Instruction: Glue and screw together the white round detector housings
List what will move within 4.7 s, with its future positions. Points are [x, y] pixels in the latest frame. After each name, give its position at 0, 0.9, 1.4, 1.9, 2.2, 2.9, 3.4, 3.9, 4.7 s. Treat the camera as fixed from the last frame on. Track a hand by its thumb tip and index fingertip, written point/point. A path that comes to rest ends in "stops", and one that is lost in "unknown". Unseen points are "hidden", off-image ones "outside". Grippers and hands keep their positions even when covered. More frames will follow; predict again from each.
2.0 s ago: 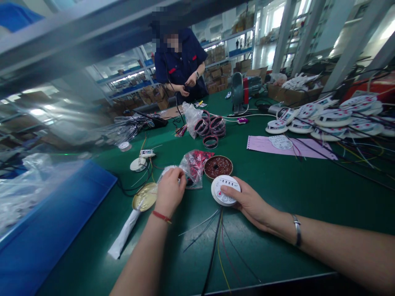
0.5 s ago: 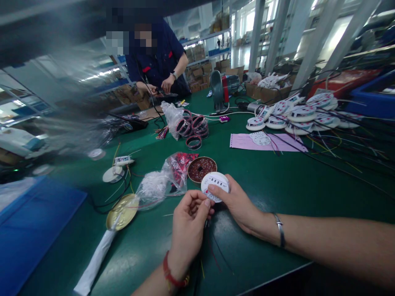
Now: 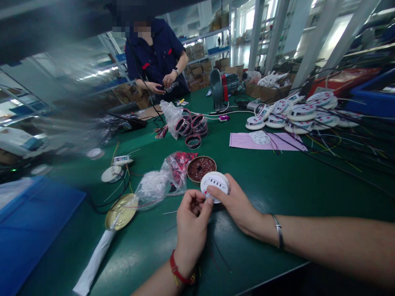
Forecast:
left hand: [211, 198]/[204, 198] [165, 184]/[169, 184] [168, 185]/[170, 186] [169, 186]/[171, 187] [168, 185]/[168, 188] [166, 190]/[166, 190] [203, 201]/[202, 201] [216, 201]/[219, 202] [216, 200]/[203, 191]

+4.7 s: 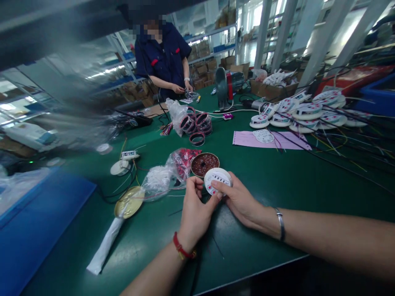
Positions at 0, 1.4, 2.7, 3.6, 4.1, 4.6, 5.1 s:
white round detector housing with wires: [218, 182] [213, 188] [213, 188] [213, 189] [215, 185] stops
left hand: [218, 193]/[206, 185] [170, 182]/[175, 180] [172, 180]/[173, 183] [169, 178]/[171, 182] [211, 192]/[213, 194] [219, 197]/[220, 198] [218, 193]/[220, 194]
right hand: [212, 182]/[216, 177] [206, 186]/[206, 180] [208, 185]/[208, 180] stops

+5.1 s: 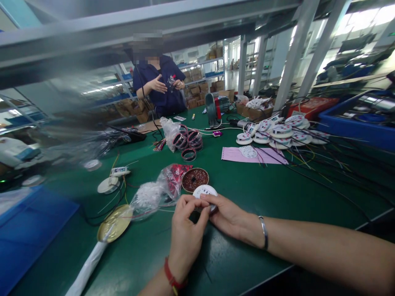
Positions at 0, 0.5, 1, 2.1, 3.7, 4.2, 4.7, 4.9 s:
white round detector housing with wires: [206, 197] [206, 198] [204, 201] [199, 204] [189, 248] stops
white glue tube: [87, 268] [87, 268] [87, 268] [87, 268] hidden outside outside outside
left hand: [207, 207]/[209, 209] [207, 207]/[208, 210] [207, 208]/[192, 187] [203, 219]/[190, 188] unknown
right hand: [201, 197]/[200, 194] [201, 198]/[202, 190] [199, 204]/[202, 191] [198, 213]/[188, 196] [192, 275]/[183, 243] [192, 277]/[184, 244] [192, 274]/[186, 240] [191, 271]/[184, 240]

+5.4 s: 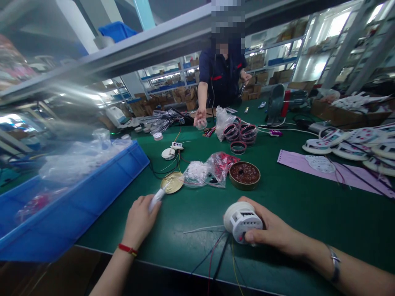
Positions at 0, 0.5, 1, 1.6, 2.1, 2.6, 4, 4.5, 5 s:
white round detector housing with wires: [243, 223] [247, 228] [246, 228] [245, 228] [245, 228] [245, 228] [254, 203] [251, 204] [255, 203]
small dark brown insert: hidden hidden hidden hidden hidden [248, 168] [230, 192] [234, 198] [239, 199]
left hand: [160, 201]/[156, 197] [229, 172]/[231, 171] [241, 170]/[243, 171] [242, 172]/[243, 172] [242, 173]/[244, 171] [248, 173]/[251, 170] [230, 193]/[230, 192] [233, 199]/[235, 198] [231, 205]/[243, 200]
right hand: [247, 243]/[238, 219] [260, 250]/[240, 221] [266, 257]/[238, 220] [265, 257]/[237, 219] [266, 260]/[237, 220] [266, 261]/[237, 219] [248, 215]/[247, 194] [250, 212]/[245, 193] [253, 210]/[248, 192]

